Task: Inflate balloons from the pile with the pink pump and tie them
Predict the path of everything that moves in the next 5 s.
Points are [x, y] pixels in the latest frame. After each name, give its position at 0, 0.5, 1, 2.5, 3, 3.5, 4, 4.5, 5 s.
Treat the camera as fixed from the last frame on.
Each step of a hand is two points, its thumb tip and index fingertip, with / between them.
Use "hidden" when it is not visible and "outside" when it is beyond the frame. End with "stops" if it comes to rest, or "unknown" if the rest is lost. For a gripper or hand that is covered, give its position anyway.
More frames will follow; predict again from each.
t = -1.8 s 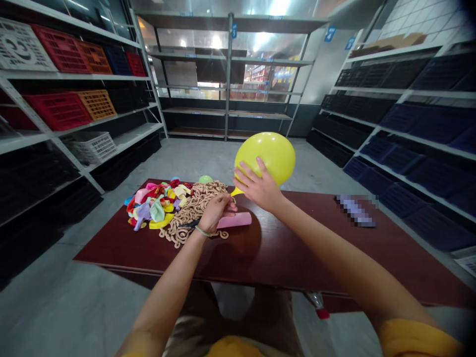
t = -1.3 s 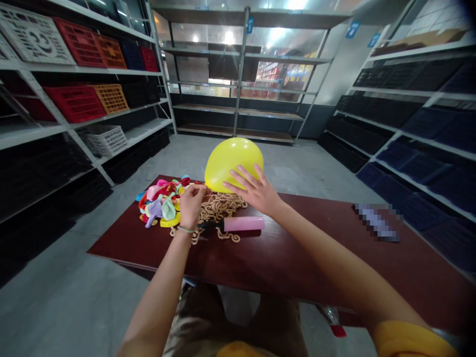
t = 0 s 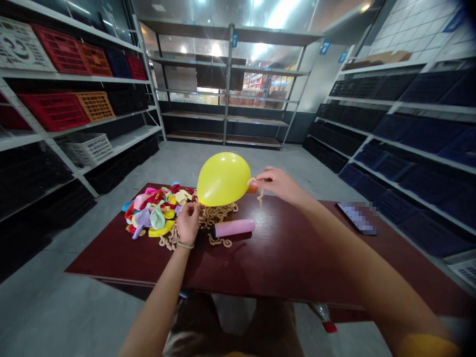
inflated yellow balloon: [224, 178] [249, 187] [266, 193] [242, 157] [263, 190] [246, 186] [258, 189] [275, 205] [279, 211]
beige string piece: [261, 191] [224, 158] [218, 189] [238, 193] [235, 192] [250, 185] [255, 189] [255, 190] [257, 198]
left hand: [200, 204]/[200, 205] [221, 203]/[223, 203] [224, 196]/[226, 196] [232, 190]/[229, 193] [237, 194]/[233, 199] [239, 182]/[238, 185] [250, 202]/[252, 193] [256, 202]/[256, 201] [263, 206]/[259, 214]
right hand: [252, 181]/[251, 185] [228, 140]/[226, 138] [226, 178]/[222, 181] [243, 187]/[238, 192] [242, 189]/[239, 190] [260, 181]/[254, 183] [261, 175]/[252, 175] [258, 173]/[251, 174] [245, 186]/[238, 182]

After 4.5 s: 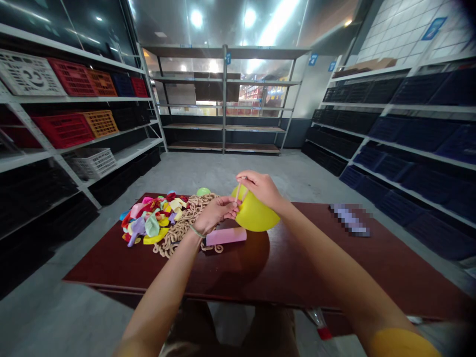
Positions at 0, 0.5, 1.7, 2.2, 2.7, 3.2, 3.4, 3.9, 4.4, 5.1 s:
inflated yellow balloon: [257, 208] [262, 214] [240, 202] [246, 201] stops
beige string piece: [239, 194] [242, 202] [228, 203] [228, 209] [227, 206] [224, 210] [223, 211] [222, 207] [220, 206] [218, 205]
left hand: [240, 205]/[241, 205] [247, 209]/[245, 218] [232, 204]/[233, 219] [227, 206]/[229, 214] [223, 205]/[226, 213] [223, 205]/[226, 212] [222, 208]/[223, 211] [229, 213]/[226, 216] [226, 207]/[220, 210] [224, 207]/[218, 210]
right hand: [240, 179]/[235, 180] [229, 192]/[223, 188] [234, 205]/[235, 205] [235, 212]/[234, 204] [238, 204]/[236, 208] [230, 212]/[231, 212] [231, 213]/[231, 217] [228, 206]/[227, 208] stops

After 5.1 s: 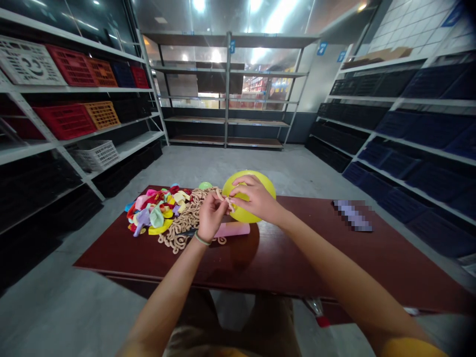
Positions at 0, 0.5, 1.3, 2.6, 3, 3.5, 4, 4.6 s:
inflated yellow balloon: [249, 195] [248, 196] [237, 181] [252, 153] [207, 180] stops
beige string piece: [222, 197] [230, 200] [234, 198] hidden hidden hidden hidden hidden
left hand: [229, 200]/[223, 202] [228, 201]/[229, 202] [225, 196]/[224, 199] [237, 177]/[235, 167] [216, 185]/[217, 183] [169, 207]/[172, 204] [156, 214]/[160, 213] [168, 211]/[172, 209]
right hand: [231, 198]/[231, 198] [236, 196]/[237, 199] [247, 198]/[243, 198] [263, 171]/[267, 163] [254, 181]/[253, 181] [201, 202]/[199, 200] [170, 210]/[165, 210] [190, 200]/[188, 200]

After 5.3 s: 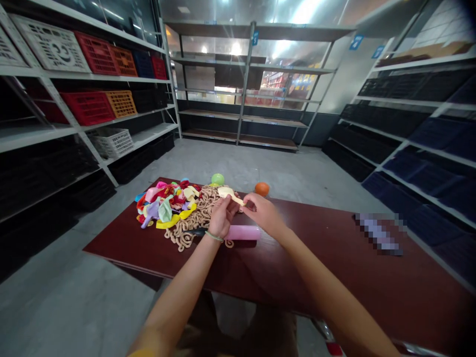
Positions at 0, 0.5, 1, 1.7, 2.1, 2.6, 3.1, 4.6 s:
cream balloon: [227, 193] [216, 188] [201, 189] [209, 189] [209, 195] [201, 196] [194, 170] [213, 157]
pink hand pump: [238, 232] [230, 232] [249, 219] [246, 218] [242, 218] [238, 219] [241, 221] [247, 218]
left hand: [231, 195]/[233, 194] [222, 193]/[217, 190] [209, 190]/[206, 192] [222, 194]/[216, 192] [215, 192]/[223, 193] [207, 189]/[213, 196] [209, 179]/[213, 188] [223, 171]/[225, 181]
right hand: [243, 207]/[244, 205] [235, 241]/[231, 225] [256, 228]/[251, 211] [251, 228]/[248, 209] [246, 230]/[245, 213] [244, 231]/[242, 212] [245, 232]/[245, 214] [245, 228]/[250, 212]

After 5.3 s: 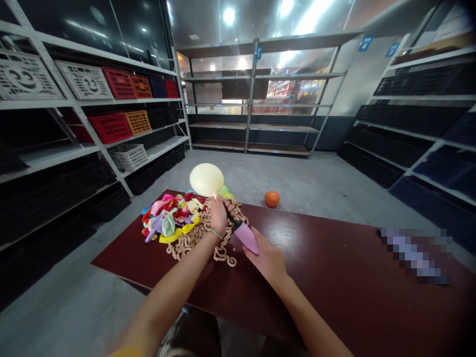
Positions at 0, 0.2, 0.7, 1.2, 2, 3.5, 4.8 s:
cream balloon: [207, 179] [209, 181] [207, 173] [184, 163] [199, 176] [213, 180] [191, 178]
left hand: [220, 192]/[223, 201] [219, 191]/[221, 201] [219, 189]/[223, 199] [199, 173]/[203, 180] [214, 187]/[219, 195] [222, 192]/[225, 200] [220, 189]/[223, 198]

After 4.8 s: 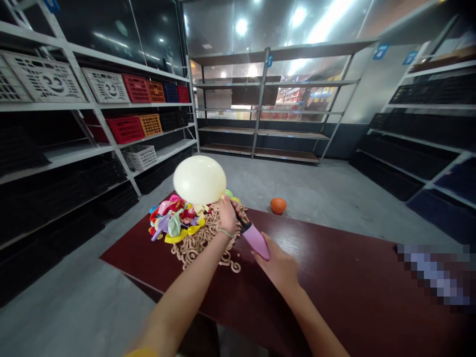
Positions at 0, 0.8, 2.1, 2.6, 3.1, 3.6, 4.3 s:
cream balloon: [199, 179] [219, 186] [207, 177] [167, 176] [186, 176] [205, 177] [201, 181]
left hand: [227, 192]/[230, 201] [226, 203]/[230, 211] [227, 196]/[230, 205] [209, 180]/[212, 187] unknown

